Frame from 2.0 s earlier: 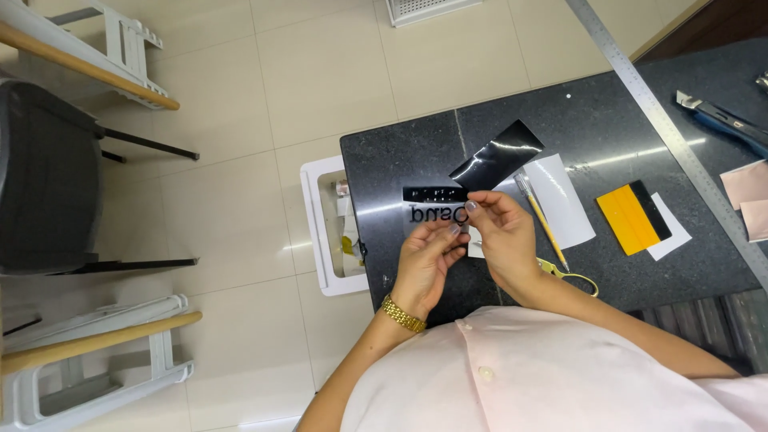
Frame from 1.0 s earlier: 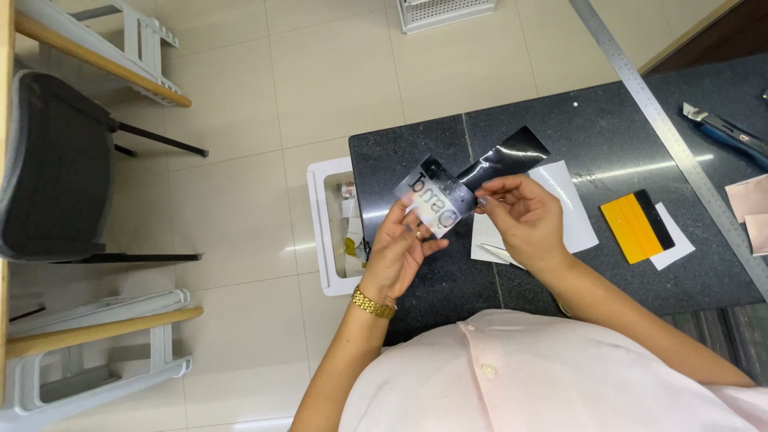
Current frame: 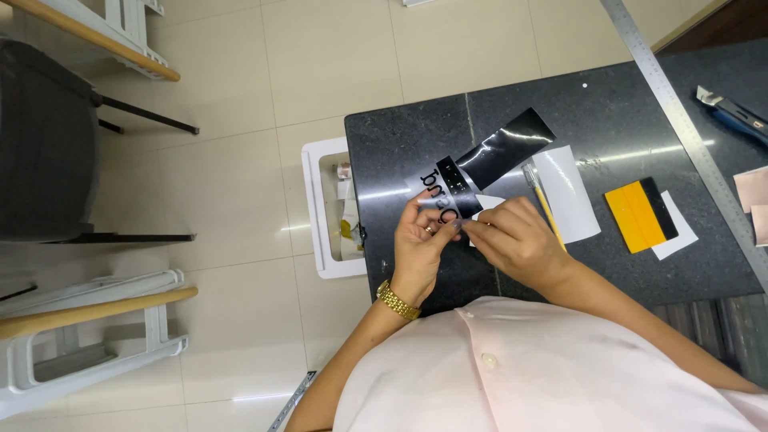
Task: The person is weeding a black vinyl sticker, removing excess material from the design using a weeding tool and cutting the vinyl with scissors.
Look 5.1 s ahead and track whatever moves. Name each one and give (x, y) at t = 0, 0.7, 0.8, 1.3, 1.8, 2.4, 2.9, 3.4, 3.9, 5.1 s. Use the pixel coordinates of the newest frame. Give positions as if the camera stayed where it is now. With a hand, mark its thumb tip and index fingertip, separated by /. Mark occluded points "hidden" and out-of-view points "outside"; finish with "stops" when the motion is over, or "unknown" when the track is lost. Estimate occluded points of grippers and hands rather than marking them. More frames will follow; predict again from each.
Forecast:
left hand: (458, 222)/(434, 189) (461, 222)/(438, 191) (461, 223)/(438, 192) (463, 223)/(453, 209) (469, 226)/(467, 214) (470, 228)/(470, 211) (468, 226)/(465, 216) (468, 226)/(465, 218) (467, 226)/(466, 214) (466, 229)/(465, 211)
right hand: (471, 226)/(468, 224) (470, 223)/(470, 220) (470, 222)/(471, 219) (475, 214)/(474, 214) (481, 210)/(480, 212) (486, 205)/(482, 208) (473, 210)/(468, 210) (474, 209)/(478, 211) (478, 208)/(480, 212) (482, 205)/(481, 208)

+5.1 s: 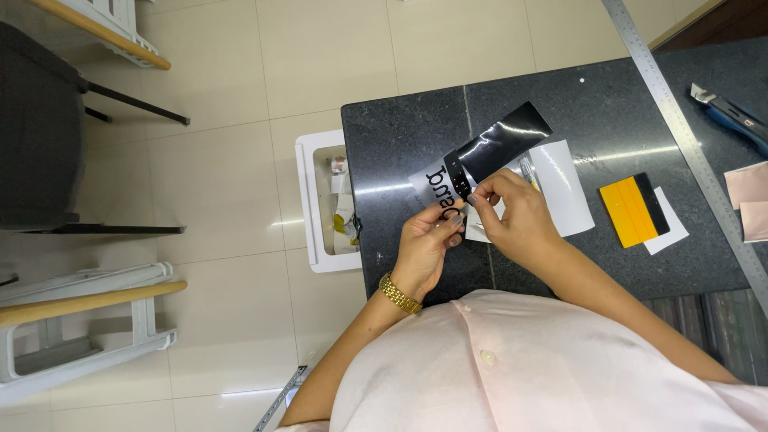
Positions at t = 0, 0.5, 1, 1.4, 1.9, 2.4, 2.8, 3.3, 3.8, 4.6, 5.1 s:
left hand: (462, 221)/(462, 204) (461, 220)/(461, 202) (461, 220)/(462, 203) (461, 219)/(462, 208) (462, 221)/(462, 208) (456, 215)/(455, 206) (446, 208)/(452, 200) stops
right hand: (479, 198)/(478, 201) (478, 196)/(478, 200) (478, 197)/(478, 200) (481, 196)/(479, 200) (479, 196)/(479, 199) (478, 198)/(475, 196) (475, 207)/(473, 195) (474, 204)/(474, 192) (473, 209)/(476, 185) (475, 205)/(480, 183) (476, 206)/(481, 180)

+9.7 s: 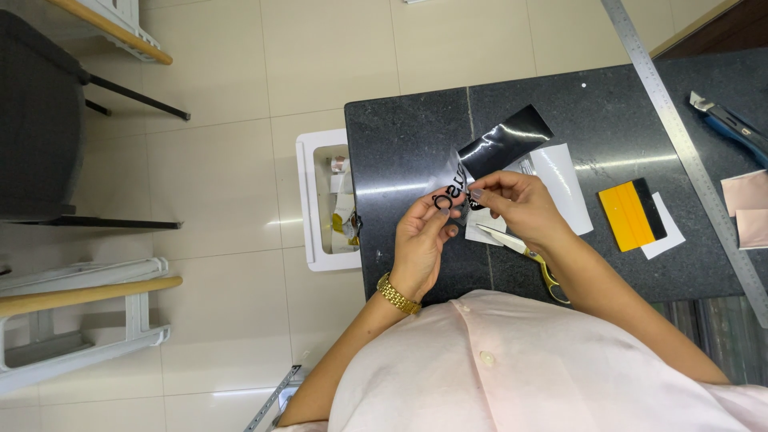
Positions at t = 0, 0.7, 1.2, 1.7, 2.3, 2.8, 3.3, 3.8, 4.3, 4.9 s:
left hand: (448, 210)/(451, 192) (448, 207)/(452, 196) (447, 207)/(450, 199) (447, 207)/(450, 200) (445, 207)/(446, 203) (444, 207)/(444, 204) stops

